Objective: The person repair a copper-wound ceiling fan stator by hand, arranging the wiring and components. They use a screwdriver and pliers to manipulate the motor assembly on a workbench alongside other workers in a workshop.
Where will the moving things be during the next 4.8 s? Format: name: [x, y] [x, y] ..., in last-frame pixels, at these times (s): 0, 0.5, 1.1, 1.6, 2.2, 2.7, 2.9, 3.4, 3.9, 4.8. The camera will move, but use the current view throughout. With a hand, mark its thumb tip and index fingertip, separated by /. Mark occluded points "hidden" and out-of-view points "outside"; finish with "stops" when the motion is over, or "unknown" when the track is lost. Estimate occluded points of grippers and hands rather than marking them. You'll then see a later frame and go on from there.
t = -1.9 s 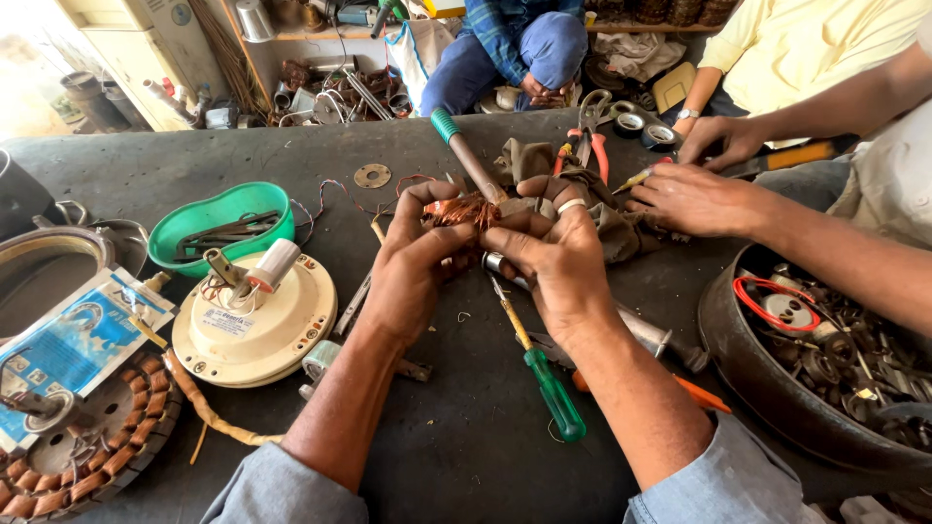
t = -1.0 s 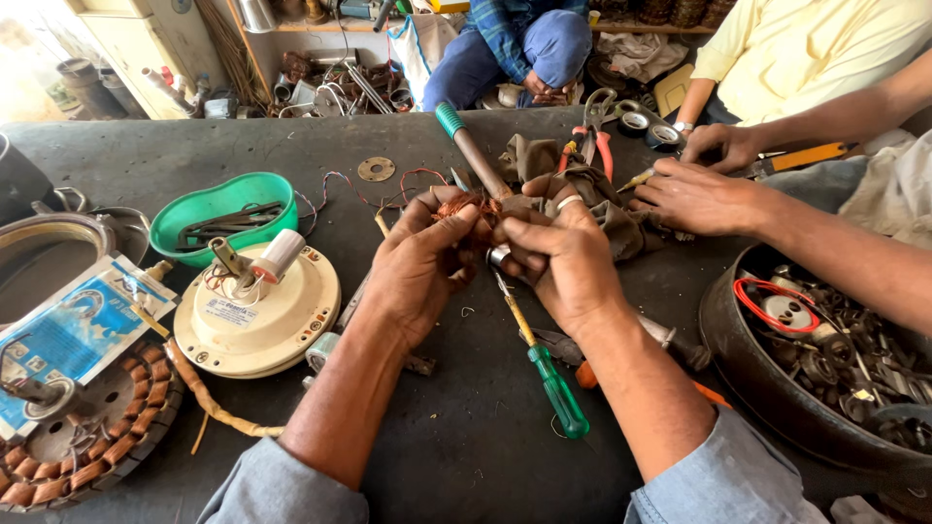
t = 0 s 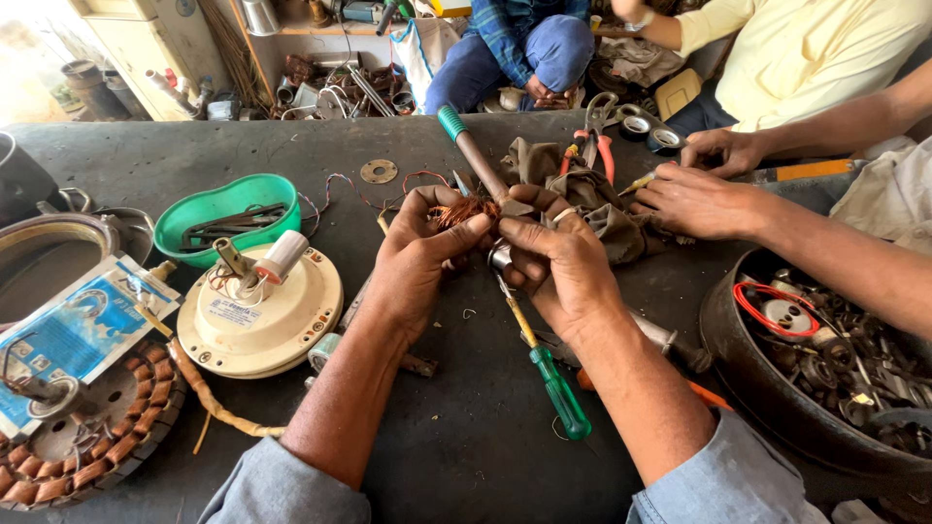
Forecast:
copper wire coil bundle: [463, 217] [461, 219] [484, 202] [485, 208] [474, 206] [479, 205] [477, 205] [491, 217] [476, 227] [479, 216]
left hand: [478, 220]/[458, 205] [474, 219]/[462, 204] [486, 233]/[461, 189] [491, 238]/[466, 190] [476, 225]/[460, 189] [472, 215]/[457, 192] [476, 219]/[459, 193] [503, 245]/[477, 200] [503, 256]/[469, 192] [493, 252]/[472, 183]
right hand: [509, 219]/[517, 192] [520, 223]/[518, 203] [519, 219]/[529, 186] [509, 227]/[529, 181] [515, 227]/[524, 184] [509, 230]/[527, 183] [513, 225]/[530, 184] [529, 211]/[541, 187] [509, 224]/[524, 192] [510, 215]/[525, 196]

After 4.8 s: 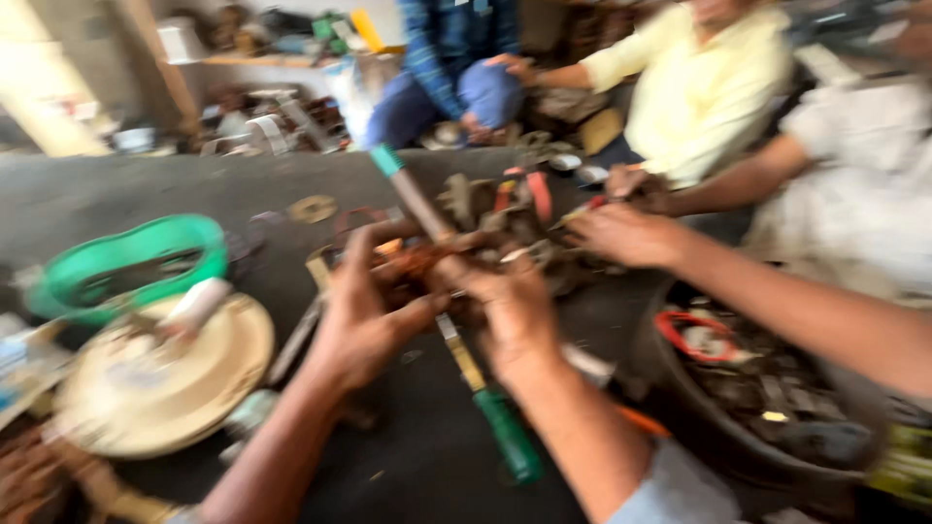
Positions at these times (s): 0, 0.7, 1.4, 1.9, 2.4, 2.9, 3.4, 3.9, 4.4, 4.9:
copper wire coil bundle: [419, 266] [421, 264] [405, 261] [408, 265] [405, 257] [407, 263] [402, 260] [424, 258] [417, 252] [411, 255]
left hand: [434, 302]/[412, 233] [430, 295]/[395, 235] [419, 286]/[382, 235] [422, 290]/[384, 230] [407, 281]/[378, 240] [430, 284]/[399, 234] [421, 281]/[397, 233] [431, 297]/[410, 236] [420, 277]/[405, 231] [420, 280]/[402, 230]
right hand: [450, 265]/[464, 245] [452, 283]/[470, 230] [449, 276]/[469, 231] [446, 287]/[468, 228] [454, 283]/[461, 239] [457, 274]/[475, 230] [466, 269]/[475, 230] [452, 270]/[469, 229] [451, 270]/[457, 230] [445, 274]/[450, 236]

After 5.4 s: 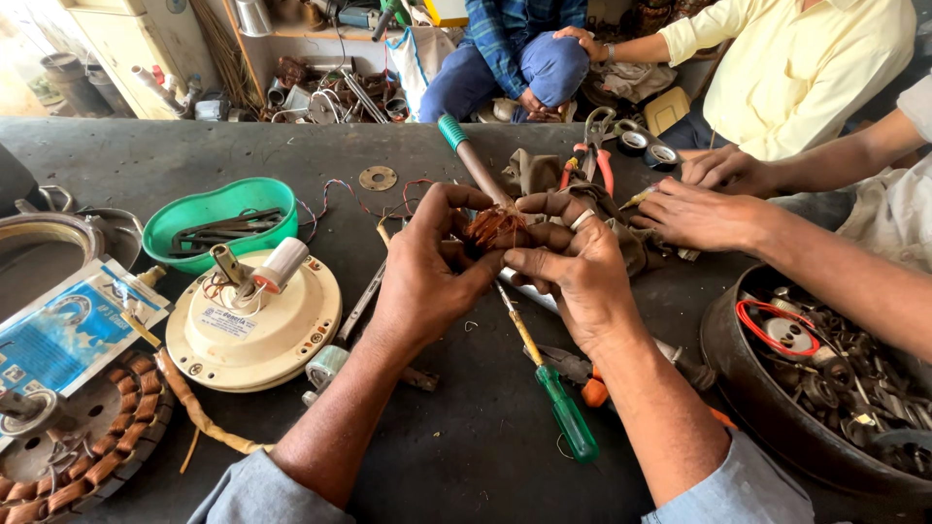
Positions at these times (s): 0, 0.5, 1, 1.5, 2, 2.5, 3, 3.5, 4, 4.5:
copper wire coil bundle: [494, 230] [476, 219] [484, 222] [483, 224] [484, 226] [480, 229] [487, 233] [487, 231] [498, 230] [492, 222]
left hand: [502, 255]/[479, 202] [474, 232]/[463, 206] [503, 250]/[483, 196] [471, 248]/[482, 211] [501, 263]/[486, 202] [510, 271]/[486, 203] [504, 271]/[487, 205] [515, 269]/[490, 207] [505, 261]/[494, 206] [472, 218]/[477, 213]
right hand: [511, 255]/[523, 207] [533, 244]/[525, 204] [533, 234]/[540, 205] [544, 225]/[529, 204] [538, 225]/[547, 194] [532, 244]/[539, 198] [541, 239]/[539, 200] [523, 239]/[542, 202] [521, 233]/[547, 198] [548, 229]/[540, 207]

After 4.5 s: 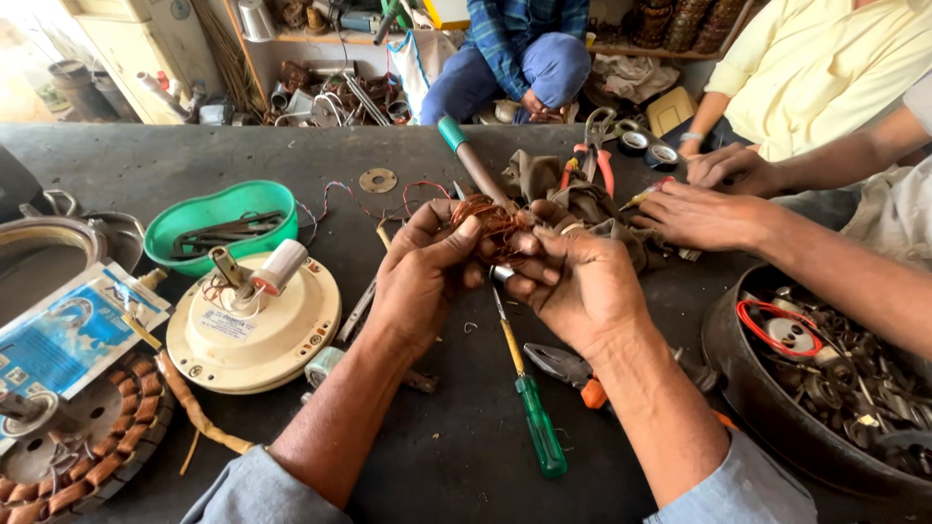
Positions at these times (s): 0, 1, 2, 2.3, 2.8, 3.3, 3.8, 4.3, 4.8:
left hand: [469, 219]/[474, 214] [464, 215]/[469, 221] [478, 230]/[484, 228] [476, 224]/[476, 221] [462, 211]/[471, 221] [458, 213]/[471, 217] [455, 212]/[464, 222] [459, 217]/[464, 220] [440, 207]/[445, 209]
right hand: [545, 229]/[537, 207] [540, 230]/[527, 206] [533, 236]/[553, 194] [530, 244]/[548, 197] [534, 256]/[542, 198] [540, 257]/[544, 197] [527, 236]/[522, 204] [507, 241]/[540, 199] [517, 236]/[515, 225]

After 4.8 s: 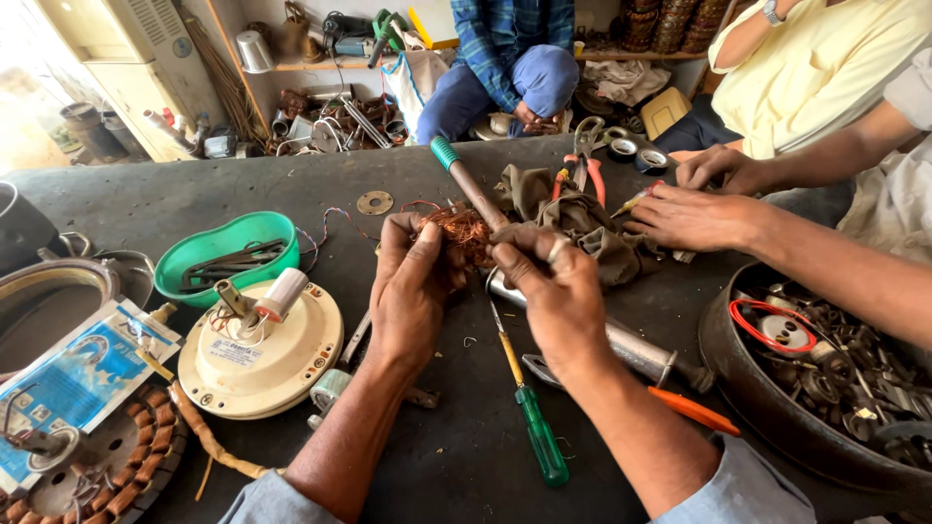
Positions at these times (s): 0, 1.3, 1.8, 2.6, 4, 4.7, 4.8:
copper wire coil bundle: [460, 236] [471, 241] [474, 249] [484, 238] [482, 246] [479, 229] [485, 237]
left hand: [425, 229]/[431, 231] [443, 234]/[447, 239] [444, 230]/[456, 239] [466, 248]/[465, 240] [498, 273]/[477, 239] [487, 259]/[471, 227] [495, 261]/[476, 232]
right hand: [501, 252]/[499, 241] [496, 255]/[498, 239] [508, 254]/[508, 232] [511, 247]/[519, 223] [511, 244]/[532, 213] [524, 239]/[543, 206] [524, 233]/[539, 204]

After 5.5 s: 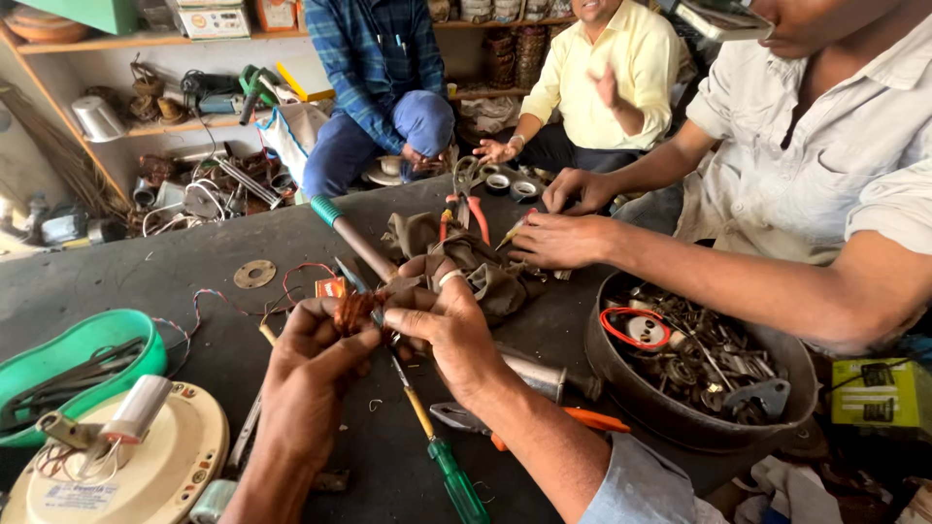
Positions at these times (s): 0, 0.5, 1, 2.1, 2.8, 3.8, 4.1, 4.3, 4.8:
left hand: [370, 335]/[349, 312] [364, 329]/[347, 302] [354, 330]/[334, 297] [374, 341]/[346, 306] [376, 334]/[356, 300] [379, 331]/[357, 304] [366, 323]/[350, 297] [371, 329]/[349, 301] [376, 333]/[352, 306]

